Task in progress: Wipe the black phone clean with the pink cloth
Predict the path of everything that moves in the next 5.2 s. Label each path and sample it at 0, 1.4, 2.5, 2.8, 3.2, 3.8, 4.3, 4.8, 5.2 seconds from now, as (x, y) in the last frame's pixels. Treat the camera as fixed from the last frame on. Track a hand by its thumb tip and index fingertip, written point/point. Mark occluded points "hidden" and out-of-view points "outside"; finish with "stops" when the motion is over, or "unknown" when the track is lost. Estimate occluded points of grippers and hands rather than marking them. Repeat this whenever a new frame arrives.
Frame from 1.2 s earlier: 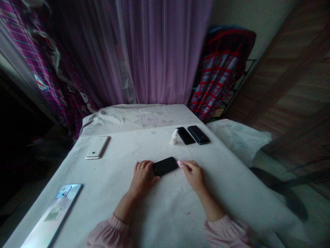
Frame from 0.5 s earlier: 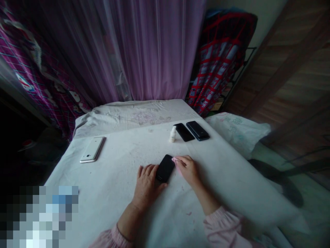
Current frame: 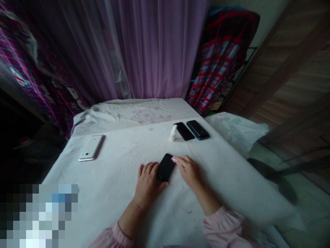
small pink cloth: (175, 160) (172, 166) (175, 162) (173, 165) (175, 160) (173, 161) (172, 159) stops
left hand: (168, 182)/(161, 165) (165, 180)/(161, 164) (164, 181)/(161, 164) (164, 181)/(161, 164) (163, 180)/(160, 164) (163, 179)/(160, 163) (164, 178)/(159, 163) (161, 178)/(158, 163) (159, 176)/(155, 161)
right hand: (178, 160)/(172, 158) (176, 167)/(169, 164) (180, 164)/(172, 161) (178, 167)/(170, 164) (179, 161)/(172, 158) (175, 162)/(170, 159) (172, 159)/(170, 159) stops

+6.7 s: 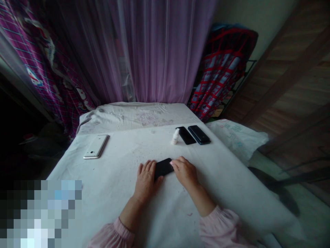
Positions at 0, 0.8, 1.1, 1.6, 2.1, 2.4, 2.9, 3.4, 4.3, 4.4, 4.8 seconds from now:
small pink cloth: (172, 163) (170, 160) (172, 163) (170, 159) (170, 160) (172, 163) (171, 159) (169, 159) (171, 172) (169, 173) (168, 163)
right hand: (173, 163)/(171, 164) (171, 159)/(169, 160) (173, 163)/(171, 163) (171, 158)/(169, 159) (171, 160)/(169, 161) (173, 162)/(170, 163) (171, 158)/(168, 159) (169, 158)/(166, 159) (171, 171)/(168, 172) (170, 172)/(166, 173) (167, 162)/(164, 163)

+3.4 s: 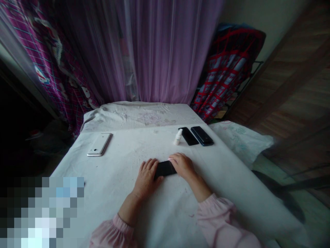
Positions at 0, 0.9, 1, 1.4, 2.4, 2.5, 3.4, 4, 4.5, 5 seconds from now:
small pink cloth: (171, 159) (173, 173) (171, 174) (170, 164) (172, 173) (173, 174) (171, 159) (172, 166) (168, 161) (168, 162)
right hand: (171, 158)/(168, 159) (173, 172)/(170, 172) (172, 173)/(168, 173) (170, 162)/(166, 163) (172, 172)/(168, 173) (172, 173)/(168, 174) (170, 158)/(168, 159) (171, 165)/(169, 167) (166, 161)/(165, 162) (167, 161)/(165, 162)

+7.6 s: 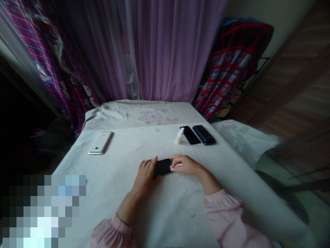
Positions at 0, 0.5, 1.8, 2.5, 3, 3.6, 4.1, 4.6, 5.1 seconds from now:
left hand: (158, 176)/(159, 158) (157, 176)/(159, 158) (157, 176)/(159, 158) (166, 177)/(156, 158) (168, 180)/(156, 158) (168, 180)/(157, 157) (168, 180)/(156, 156) (167, 183)/(155, 158) (170, 182)/(159, 159)
right hand: (173, 170)/(172, 170) (171, 163)/(169, 163) (171, 163)/(170, 164) (174, 171)/(174, 171) (169, 166)/(168, 166) (166, 165)/(166, 164) (170, 167)/(169, 167) (168, 168)/(168, 169) (171, 170)/(169, 171)

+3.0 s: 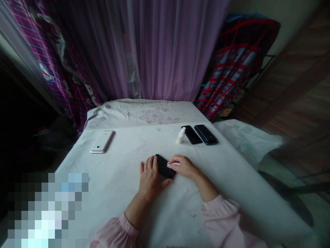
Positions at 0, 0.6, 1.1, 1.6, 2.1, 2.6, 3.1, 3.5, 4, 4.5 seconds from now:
small pink cloth: (172, 165) (170, 163) (173, 165) (172, 168) (174, 170) (171, 168) (172, 167) (169, 172) (168, 173) (172, 170)
left hand: (169, 179)/(157, 157) (169, 179)/(158, 156) (169, 179)/(157, 155) (168, 182)/(156, 157) (170, 181)/(160, 159) (167, 177)/(159, 159) (165, 174)/(160, 160) (164, 179)/(159, 164) (162, 178)/(156, 166) (159, 174)/(156, 161)
right hand: (170, 165)/(169, 166) (167, 164)/(167, 164) (171, 166)/(170, 166) (169, 167)/(169, 168) (172, 170)/(170, 171) (170, 167)/(167, 167) (168, 167)/(166, 167) (168, 174)/(165, 173) (166, 173)/(164, 172) (170, 169)/(167, 168)

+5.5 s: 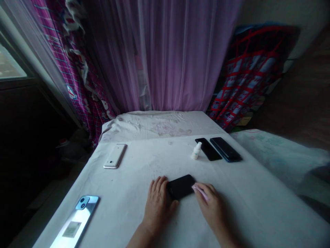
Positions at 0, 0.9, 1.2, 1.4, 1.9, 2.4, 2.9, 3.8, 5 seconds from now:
small pink cloth: (199, 191) (197, 192) (191, 196) (184, 199) (199, 194) (196, 186) (194, 182) (199, 189) (194, 195)
left hand: (173, 200)/(170, 182) (173, 201)/(170, 183) (173, 201)/(169, 184) (173, 200)/(169, 183) (173, 201)/(170, 183) (180, 195)/(175, 177) stops
right hand: (196, 188)/(193, 185) (196, 190)/(192, 187) (190, 193)/(186, 190) (183, 196)/(179, 195) (199, 191)/(195, 189) (195, 184)/(191, 183) (193, 181)/(190, 180) (197, 187)/(194, 185) (192, 192)/(188, 189)

